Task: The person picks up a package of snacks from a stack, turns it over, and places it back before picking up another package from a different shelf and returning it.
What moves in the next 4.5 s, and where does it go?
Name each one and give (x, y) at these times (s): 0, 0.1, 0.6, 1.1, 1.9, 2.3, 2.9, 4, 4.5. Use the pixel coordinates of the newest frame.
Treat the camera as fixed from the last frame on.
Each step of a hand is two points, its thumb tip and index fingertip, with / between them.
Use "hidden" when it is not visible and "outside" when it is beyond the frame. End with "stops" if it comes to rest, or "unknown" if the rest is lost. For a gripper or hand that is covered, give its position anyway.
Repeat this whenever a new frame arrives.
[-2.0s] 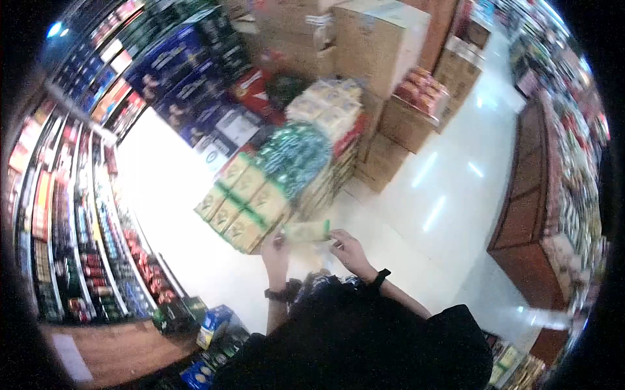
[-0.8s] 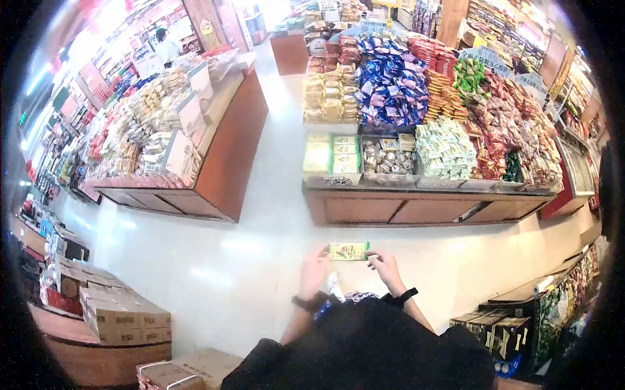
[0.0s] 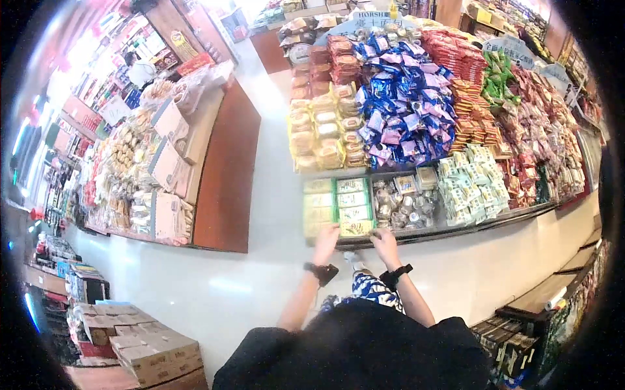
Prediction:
yellow-green snack packet: (355, 229) (355, 213) (352, 187) stops
left hand: (339, 231)/(338, 225) (340, 214)/(338, 208) (343, 187)/(337, 183) (337, 220)/(338, 215) outside outside outside unknown
right hand: (374, 238)/(373, 231) (373, 221)/(372, 215) (364, 192)/(365, 187) (367, 192)/(368, 188) (299, 373)/(296, 374) outside outside outside outside

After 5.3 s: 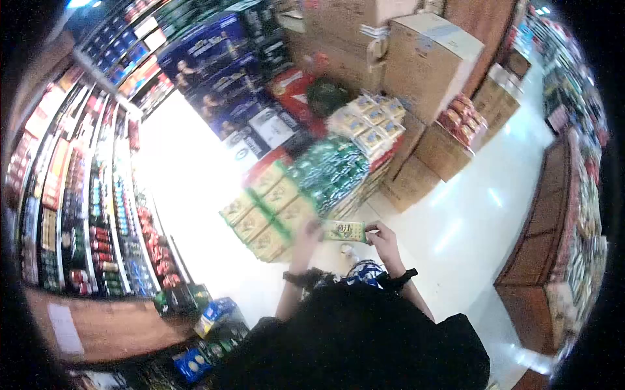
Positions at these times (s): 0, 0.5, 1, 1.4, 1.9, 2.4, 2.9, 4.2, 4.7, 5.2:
yellow-green snack packet: (345, 231) (414, 314) (451, 375) outside outside outside stops
left hand: (322, 228)/(320, 221) (400, 295)/(402, 289) (454, 359)/(457, 355) outside/(462, 389) outside outside outside (488, 371)/(490, 366) (429, 380)/(429, 376) (393, 359)/(391, 355)
right hand: (369, 235)/(367, 230) (424, 326)/(428, 322) (447, 387)/(448, 385) outside outside outside outside (496, 383)/(498, 380) (460, 370)/(458, 367) (425, 338)/(421, 335)

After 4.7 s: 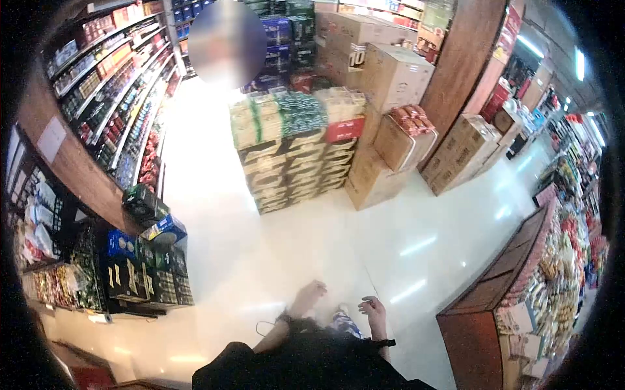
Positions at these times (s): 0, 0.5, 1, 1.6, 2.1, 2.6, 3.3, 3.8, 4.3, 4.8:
yellow-green snack packet: hidden hidden (246, 132) (246, 132) (245, 127) (243, 129) (318, 173) (362, 283) (374, 358) outside
left hand: (323, 291)/(325, 288) (292, 239)/(292, 237) (278, 182)/(279, 183) (243, 131)/(243, 129) (232, 117)/(231, 116) (230, 120)/(229, 119) (306, 160)/(313, 147) (358, 267)/(378, 263) (387, 349)/(402, 357) outside
right hand: (365, 304)/(363, 299) (327, 228)/(325, 225) (301, 168)/(298, 167) (268, 132)/(265, 128) (251, 116)/(251, 111) (249, 119)/(248, 116) (322, 175)/(325, 173) (356, 297)/(362, 297) (363, 372)/(365, 373) outside

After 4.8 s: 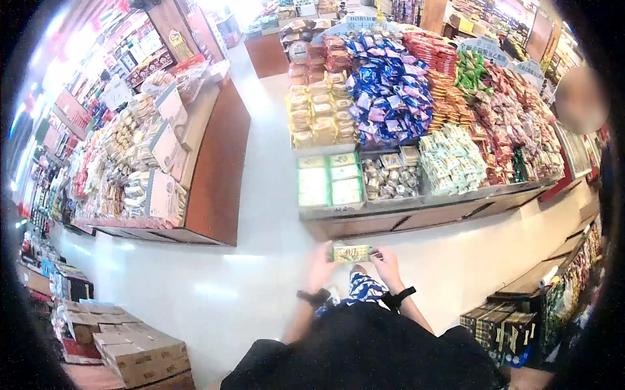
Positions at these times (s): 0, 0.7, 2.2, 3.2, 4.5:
yellow-green snack packet: (352, 253) (345, 190) hidden hidden hidden
left hand: (339, 262)/(332, 242) (338, 187)/(331, 181) (347, 367)/(341, 366) outside unknown
right hand: (372, 258)/(371, 253) (360, 189)/(358, 186) (337, 349)/(331, 351) outside unknown

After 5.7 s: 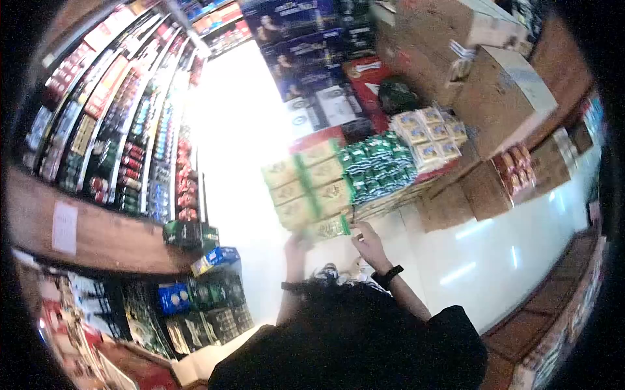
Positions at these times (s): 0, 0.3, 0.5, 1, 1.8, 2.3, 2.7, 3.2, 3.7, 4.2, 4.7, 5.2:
yellow-green snack packet: (327, 229) (382, 265) (393, 314) (383, 374) outside outside outside outside stops
left hand: (309, 239)/(305, 232) (361, 257)/(364, 249) (380, 300)/(385, 296) (390, 361)/(394, 357) outside outside outside outside outside outside outside outside/(327, 387)
right hand: (353, 239)/(352, 227) (395, 278)/(400, 272) (393, 327)/(402, 324) (372, 385)/(377, 385) outside outside outside outside outside outside outside outside

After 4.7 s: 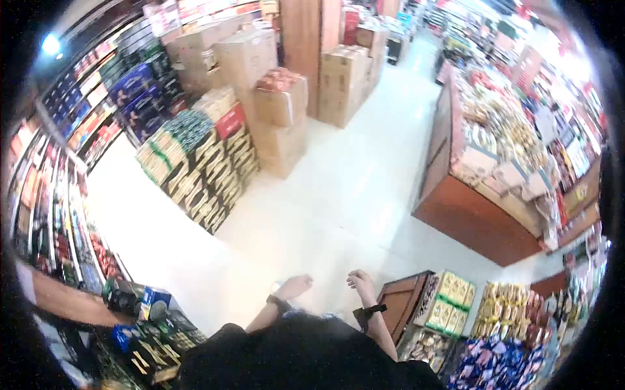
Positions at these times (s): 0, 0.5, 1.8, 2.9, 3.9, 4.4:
yellow-green snack packet: hidden (155, 167) (155, 167) (154, 166) (276, 207) (340, 249)
left hand: (312, 284)/(311, 281) (224, 254)/(226, 253) (150, 183)/(152, 184) (146, 175)/(145, 173) (264, 194)/(272, 192) (340, 231)/(345, 233)
right hand: (352, 277)/(349, 277) (241, 255)/(241, 255) (168, 168)/(168, 168) (162, 162)/(163, 162) (276, 219)/(279, 219) (335, 266)/(337, 267)

